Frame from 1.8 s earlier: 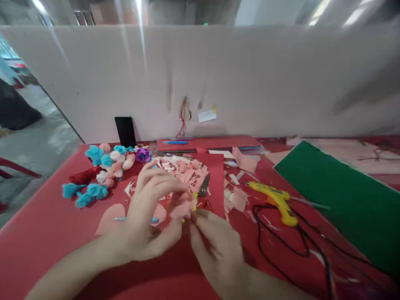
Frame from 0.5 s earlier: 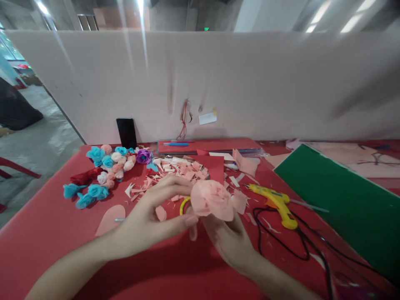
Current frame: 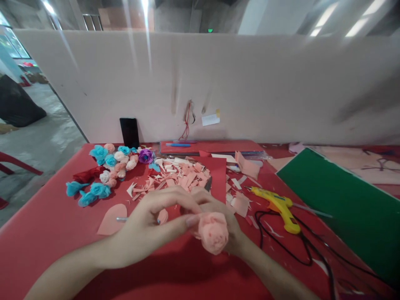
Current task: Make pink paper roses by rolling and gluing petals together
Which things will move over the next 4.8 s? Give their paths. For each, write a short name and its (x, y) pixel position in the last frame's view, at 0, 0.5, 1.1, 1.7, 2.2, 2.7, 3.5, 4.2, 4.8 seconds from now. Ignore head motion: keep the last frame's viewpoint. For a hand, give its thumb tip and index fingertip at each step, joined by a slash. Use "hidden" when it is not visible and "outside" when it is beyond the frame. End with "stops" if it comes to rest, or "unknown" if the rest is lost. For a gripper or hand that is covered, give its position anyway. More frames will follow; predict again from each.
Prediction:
pink paper rose on wire stem: (212, 231) (210, 201) (199, 206) (193, 206) (209, 244) (206, 244) (210, 210) (213, 201) (198, 200)
left hand: (197, 218)/(203, 225) (187, 198)/(196, 185) (188, 217)/(192, 221) unknown
right hand: (188, 214)/(190, 224) (201, 205)/(188, 227) (196, 222)/(193, 251) (195, 218)/(193, 243) (191, 221)/(191, 235) (203, 225)/(193, 228) (201, 204)/(199, 218) (204, 206)/(185, 215) (198, 210)/(191, 237)

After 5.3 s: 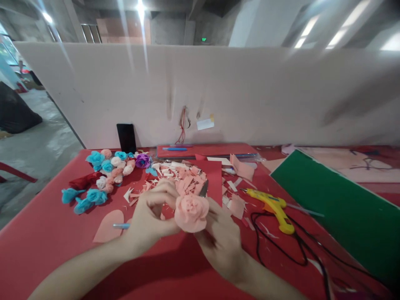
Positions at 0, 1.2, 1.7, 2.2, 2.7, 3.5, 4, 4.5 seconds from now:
pink paper rose on wire stem: (191, 212) (188, 207) (192, 209) (190, 204) (202, 224) (195, 216) (199, 196) (191, 195)
left hand: (201, 222)/(179, 226) (196, 215)/(183, 223) (195, 209)/(187, 221) (200, 211)/(183, 227) (197, 219)/(197, 227) (202, 217)/(191, 228) (193, 202)/(190, 217) (197, 208)/(185, 224)
right hand: (193, 216)/(182, 225) (188, 215)/(180, 228) (192, 207)/(181, 221) (187, 211)/(175, 219) (200, 219)/(188, 228) (194, 221)/(181, 226) (191, 212)/(180, 223) (187, 219)/(183, 224)

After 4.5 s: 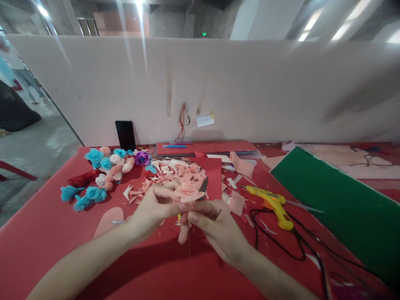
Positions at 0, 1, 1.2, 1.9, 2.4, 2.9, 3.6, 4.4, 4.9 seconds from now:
pink paper rose on wire stem: (190, 192) (196, 195) (196, 197) (190, 193) (197, 195) (188, 192) (187, 187) (191, 178) (216, 162)
left hand: (196, 205)/(184, 220) (196, 206)/(193, 211) (197, 211)/(191, 219) (189, 200)/(185, 217) (191, 210)/(193, 218) (195, 205)/(188, 217) (188, 197)/(184, 203) (136, 191)/(132, 204) (161, 200)/(164, 203)
right hand: (186, 216)/(181, 221) (195, 206)/(182, 215) (193, 214)/(184, 225) (191, 204)/(183, 213) (197, 216)/(192, 231) (192, 210)/(187, 233) (191, 197)/(183, 204) (187, 190)/(181, 205) (208, 173)/(201, 185)

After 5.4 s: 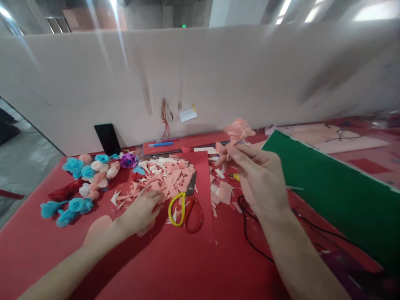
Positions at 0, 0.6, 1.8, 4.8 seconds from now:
pink paper rose on wire stem: (239, 131) (342, 98) outside outside
left hand: (159, 201)/(165, 202) (218, 160)/(217, 157) (218, 153)/(216, 149) (219, 151)/(212, 153)
right hand: (227, 148)/(222, 155) (308, 119)/(307, 127) (375, 111)/(383, 115) (381, 111)/(394, 114)

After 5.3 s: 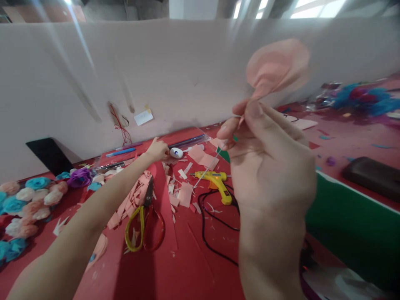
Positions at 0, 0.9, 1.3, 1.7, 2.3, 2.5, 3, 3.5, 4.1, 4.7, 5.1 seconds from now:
pink paper rose on wire stem: (277, 67) (279, 67) (280, 66) (280, 66) (280, 66) (282, 62) (106, 138) (40, 207) (43, 229) (62, 222) (51, 222)
narrow pink paper strip: hidden hidden hidden hidden hidden (176, 144) (98, 230) (18, 242) (38, 236) (55, 200) (55, 217)
right hand: (247, 103)/(241, 108) (246, 104)/(241, 106) (249, 102)/(242, 109) (247, 103)/(242, 110) (246, 103)/(242, 110) (248, 100)/(242, 109) (106, 171)/(82, 185) (23, 247)/outside (11, 267)/outside (43, 243)/(42, 288) (23, 248)/outside

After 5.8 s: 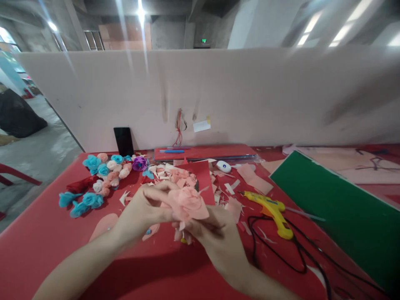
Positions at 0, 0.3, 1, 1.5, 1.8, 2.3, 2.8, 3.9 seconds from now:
pink paper rose on wire stem: (188, 203) (186, 202) (178, 195) (180, 193) (183, 196) (185, 192) (182, 194) (185, 198)
narrow pink paper strip: (216, 214) (210, 195) (213, 213) (213, 209) (209, 201) (215, 200) (220, 217) (206, 194)
left hand: (186, 217)/(185, 218) (187, 217)/(187, 218) (182, 209)/(183, 217) unknown
right hand: (179, 218)/(171, 237) (173, 219)/(171, 238) (174, 216)/(177, 236) (179, 211)/(170, 224) (184, 211)/(179, 241) (188, 209)/(183, 231) (185, 212)/(185, 222) (185, 215)/(177, 234)

